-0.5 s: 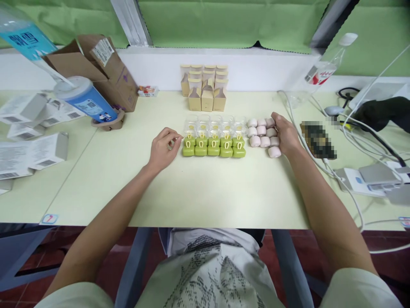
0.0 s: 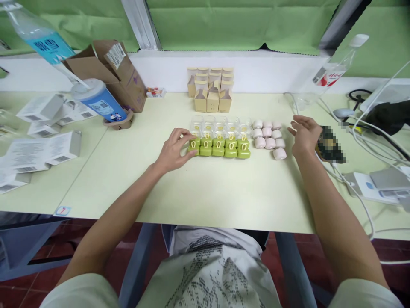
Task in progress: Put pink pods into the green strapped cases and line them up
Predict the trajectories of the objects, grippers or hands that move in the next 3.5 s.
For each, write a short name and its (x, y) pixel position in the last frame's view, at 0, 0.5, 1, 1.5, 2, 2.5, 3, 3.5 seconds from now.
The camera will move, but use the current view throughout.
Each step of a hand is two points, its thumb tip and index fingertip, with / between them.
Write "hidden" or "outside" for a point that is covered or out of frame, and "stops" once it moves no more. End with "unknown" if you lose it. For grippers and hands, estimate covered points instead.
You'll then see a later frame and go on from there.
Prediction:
green case: (193, 150) (194, 150) (194, 157) (194, 171) (193, 176) (213, 171) (222, 176) (186, 177)
green case: (206, 151) (206, 151) (206, 157) (208, 171) stops
green case: (218, 151) (218, 152) (219, 157) (222, 171) stops
green case: (231, 152) (230, 152) (232, 158) (236, 172) stops
green case: (243, 153) (242, 153) (245, 158) (250, 172) hidden hidden hidden (250, 172)
green case: (195, 141) (196, 142) (195, 147) (195, 160) stops
green case: (206, 142) (207, 142) (208, 148) (210, 161) stops
green case: (218, 142) (218, 143) (220, 148) (222, 160) stops
green case: (231, 143) (230, 144) (232, 149) (236, 162) stops
green case: (243, 144) (243, 143) (245, 149) (251, 160) stops
small yellow strap: (193, 145) hidden hidden hidden hidden hidden hidden (269, 175)
left hand: (197, 150)/(197, 139) (205, 156)/(207, 139) (206, 163)/(209, 146) (205, 181)/(208, 158) (191, 184)/(193, 181) (219, 193)/(216, 160) (231, 198)/(227, 171) (190, 187)/(190, 171)
right hand: (296, 117)/(292, 115) (231, 154)/(231, 139) (232, 163)/(233, 147) (242, 177)/(238, 154) (240, 187)/(232, 178) (221, 183)/(219, 182) (226, 181)/(224, 181) (278, 171)/(277, 176)

